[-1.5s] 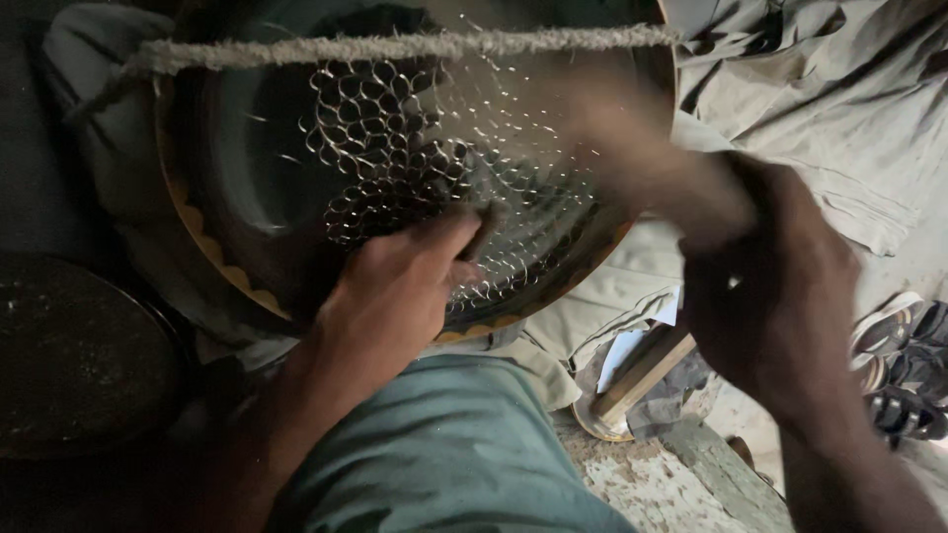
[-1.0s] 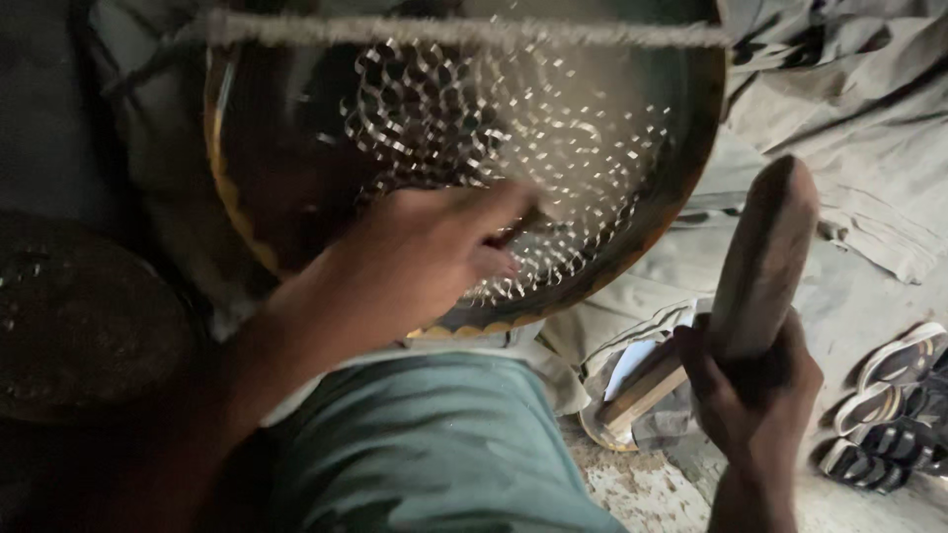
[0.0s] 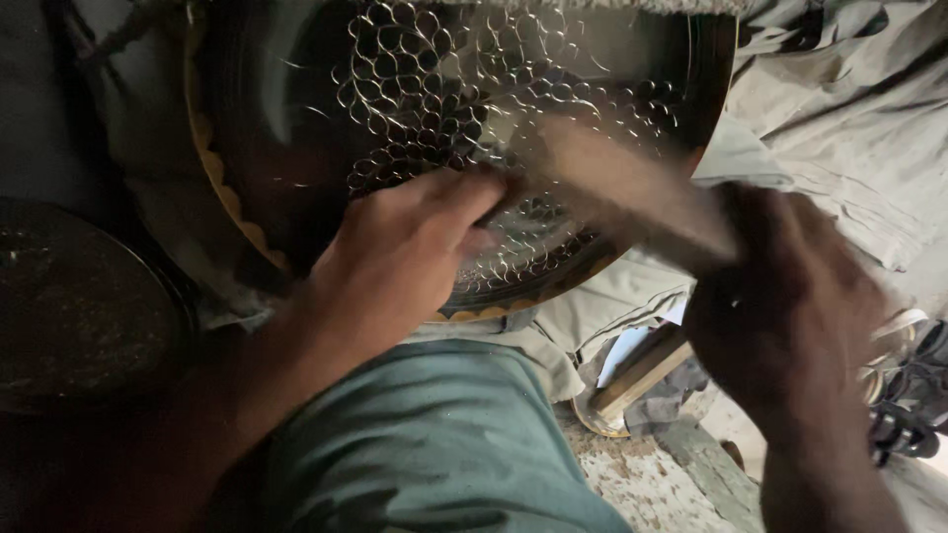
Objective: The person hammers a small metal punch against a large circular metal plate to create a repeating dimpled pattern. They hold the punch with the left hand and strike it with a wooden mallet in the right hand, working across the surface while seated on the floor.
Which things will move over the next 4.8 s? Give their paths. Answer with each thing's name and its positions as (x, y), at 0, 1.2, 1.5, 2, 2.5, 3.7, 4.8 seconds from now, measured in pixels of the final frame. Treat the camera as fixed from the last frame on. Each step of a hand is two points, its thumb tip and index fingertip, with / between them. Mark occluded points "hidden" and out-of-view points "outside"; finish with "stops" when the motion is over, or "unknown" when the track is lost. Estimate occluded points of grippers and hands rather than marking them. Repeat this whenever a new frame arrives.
wooden mallet stick: (674, 222) (562, 187) (518, 199) (582, 150) (687, 206) (624, 170) (664, 223)
small metal punch: (496, 200) hidden hidden (444, 215) (448, 196) hidden (128, 236)
left hand: (498, 225)/(505, 188) (444, 249)/(412, 265) (442, 266)/(427, 284) (476, 239)/(443, 229) (485, 231)/(459, 211) (446, 233)/(414, 220) (213, 235)/(136, 211)
right hand: (726, 249)/(735, 207) (684, 178)/(651, 104) (634, 203)/(621, 132) (721, 203)/(661, 95) (742, 223)/(718, 158) (739, 160)/(709, 141) (621, 263)/(668, 241)

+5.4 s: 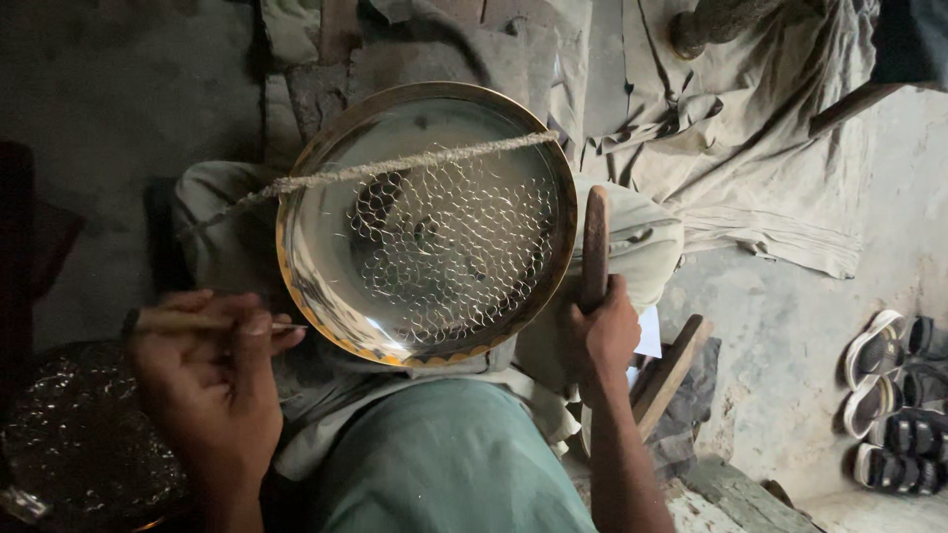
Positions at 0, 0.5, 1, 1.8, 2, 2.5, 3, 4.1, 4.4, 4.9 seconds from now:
wooden mallet stick: (594, 266) (598, 263) (672, 215) (526, 206) (516, 190) (597, 242) (661, 200) (550, 191) (566, 190) (604, 253)
small metal punch: (207, 323) (336, 268) (365, 274) (405, 273) (411, 255) (450, 232) (443, 243) (385, 268) (411, 250) (463, 245)
left hand: (257, 313)/(207, 301) (372, 281)/(338, 253) (406, 270)/(374, 262) (426, 273)/(406, 266) (428, 271)/(409, 252) (441, 254)/(456, 230) (446, 266)/(445, 228) (419, 272)/(394, 271) (440, 274)/(416, 249) (447, 257)/(460, 228)
right hand: (572, 308)/(605, 285) (576, 302)/(608, 281) (619, 267)/(652, 224) (554, 192)/(477, 146) (592, 213)/(531, 160) (641, 251)/(613, 207) (617, 265)/(645, 207) (630, 225)/(558, 169) (624, 224)/(568, 184) (638, 278)/(630, 237)

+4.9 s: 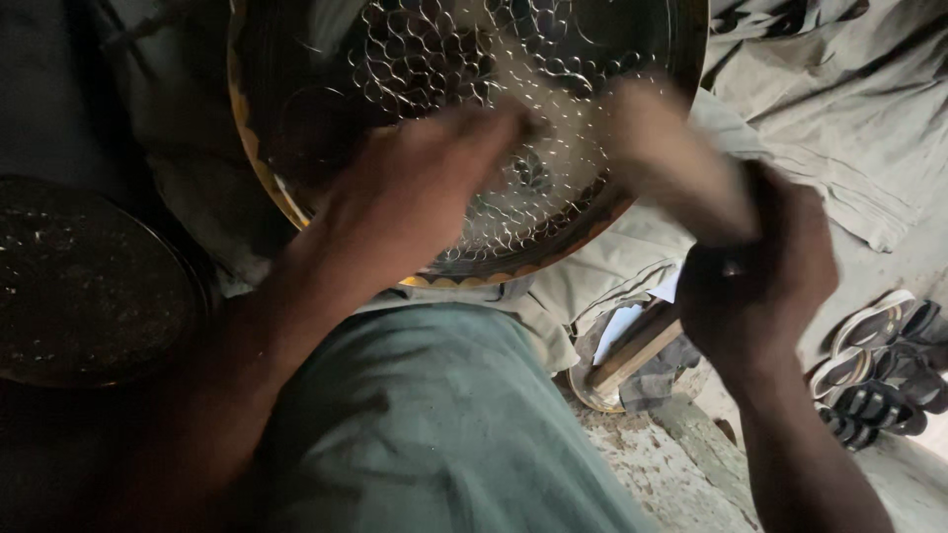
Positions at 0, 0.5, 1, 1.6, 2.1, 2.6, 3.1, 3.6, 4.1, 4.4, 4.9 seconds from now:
large dimpled brass plate: (467, 81) (467, 81) (467, 81) (467, 81) (467, 81) (467, 81) (467, 81) (467, 81) (467, 81) (486, 100) (468, 117)
wooden mallet stick: (696, 185) (664, 46) (649, 86) (701, 247) (746, 207) hidden (770, 115) (668, 266) (621, 239) (555, 314) (555, 314)
small metal punch: (515, 136) (393, 137) (429, 149) (567, 182) (414, 133) (387, 166) (482, 149) (550, 207) (124, 134) (182, 24) outside
left hand: (490, 148)/(517, 110) (448, 154)/(401, 139) (466, 164)/(441, 148) (524, 162)/(564, 158) (473, 159)/(441, 142) (438, 178)/(405, 169) (489, 179)/(487, 140) (524, 189)/(554, 192) (195, 148)/(143, 112) (251, 85)/(207, 1) outside
right hand: (726, 226)/(747, 172) (731, 101)/outside (715, 166)/(698, 86) (657, 263)/(671, 239) (648, 251)/(700, 222) (650, 72)/outside (732, 173)/(724, 135) (628, 288)/(635, 268) (601, 213)/(610, 190) (632, 113)/(627, 109) (548, 171)/(607, 157)

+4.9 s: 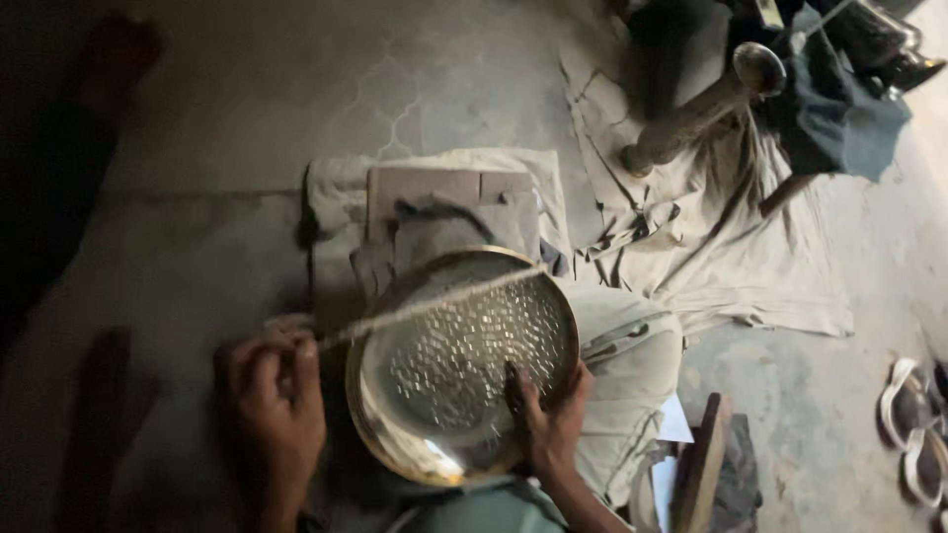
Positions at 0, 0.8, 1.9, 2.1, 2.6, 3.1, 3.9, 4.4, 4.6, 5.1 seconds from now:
wooden mallet stick: (565, 477) (565, 477) (565, 477) (565, 477) (565, 477) (565, 477) (565, 477) (575, 447) (625, 434) (667, 435)
small metal punch: (274, 338) hidden (368, 233) (375, 223) (383, 223) (356, 238) (293, 452) (428, 404) (508, 410) (543, 420)
coarse rope: (432, 303) (473, 308) (447, 286) (448, 287) (452, 289) (439, 306) stops
left hand: (304, 339)/(294, 345) (385, 334)/(383, 321) (383, 232)/(367, 223) (386, 230)/(368, 219) (396, 236)/(380, 231) (373, 241)/(372, 240) (311, 443)/(297, 431) (447, 419)/(443, 397) (517, 434)/(519, 393) (515, 438)/(547, 413)
right hand: (527, 377)/(562, 354) (496, 401)/(534, 376) (536, 372)/(547, 351) (541, 371)/(548, 355) (550, 374)/(560, 353) (620, 370)/(611, 364) (620, 372)/(628, 373) (555, 460)/(567, 410) (618, 481)/(640, 429) (645, 485)/(651, 447)

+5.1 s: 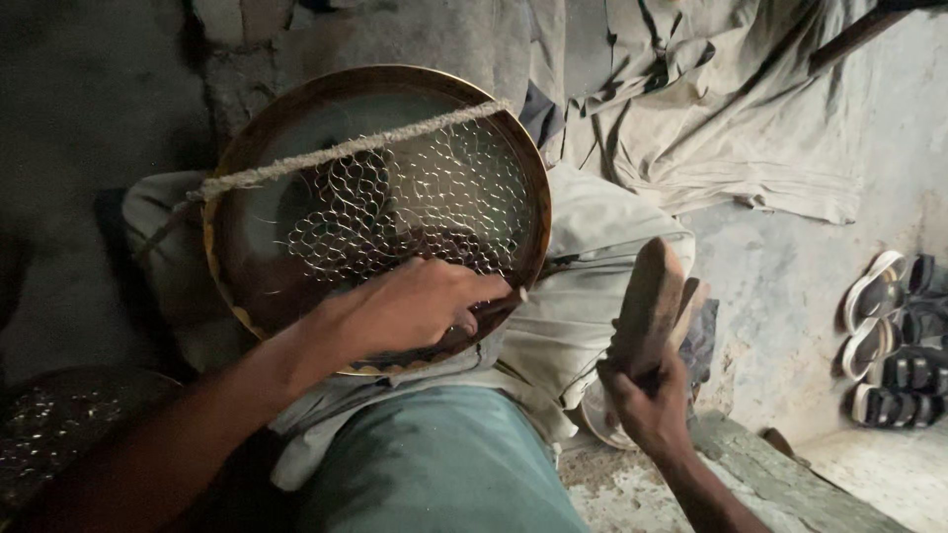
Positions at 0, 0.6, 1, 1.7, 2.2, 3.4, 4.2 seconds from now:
wooden mallet stick: (641, 326) (614, 328) (614, 311) (606, 313) (617, 290) (590, 242) (634, 332)
small metal punch: (501, 301) (492, 306) (487, 297) (467, 297) (384, 278) (418, 277) (488, 312)
left hand: (466, 319)/(506, 294) (450, 320)/(501, 299) (453, 316)/(471, 294) (440, 313)/(463, 291) (416, 298)/(390, 285) (442, 302)/(430, 271) (459, 328)/(497, 303)
right hand: (604, 366)/(617, 329) (602, 363)/(611, 326) (590, 356)/(607, 316) (594, 348)/(600, 304) (593, 335)/(612, 290) (610, 267)/(595, 214) (593, 360)/(623, 328)

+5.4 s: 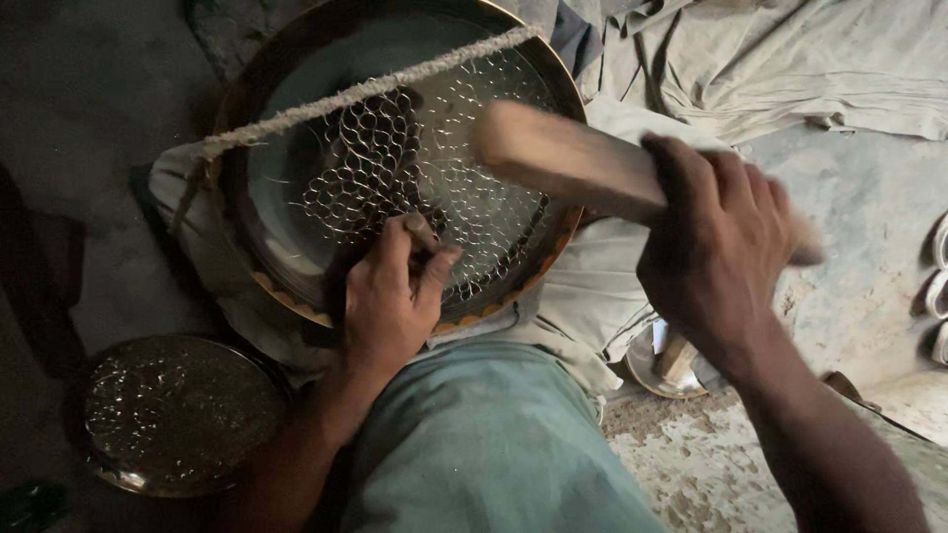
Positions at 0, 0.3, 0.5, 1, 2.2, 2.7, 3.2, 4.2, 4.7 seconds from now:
wooden mallet stick: (637, 181) (568, 165) (592, 165) (620, 274) (661, 276) (660, 178) (599, 181) (638, 160) (627, 266)
small metal punch: (424, 237) (421, 240) (432, 233) (499, 249) (521, 259) (466, 223) (411, 224) (456, 229) (522, 247)
left hand: (457, 249)/(427, 235) (455, 251)/(426, 231) (464, 255)/(438, 239) (486, 269)/(507, 241) (486, 265)/(518, 252) (477, 250)/(473, 219) (445, 232)/(419, 227) (474, 249)/(464, 218) (498, 251)/(509, 235)
right hand: (676, 205)/(656, 139) (637, 186)/(582, 121) (647, 195)/(604, 127) (648, 306)/(639, 248) (625, 300)/(672, 259) (623, 249)/(673, 179) (644, 221)/(635, 134) (675, 213)/(667, 133) (657, 297)/(656, 245)

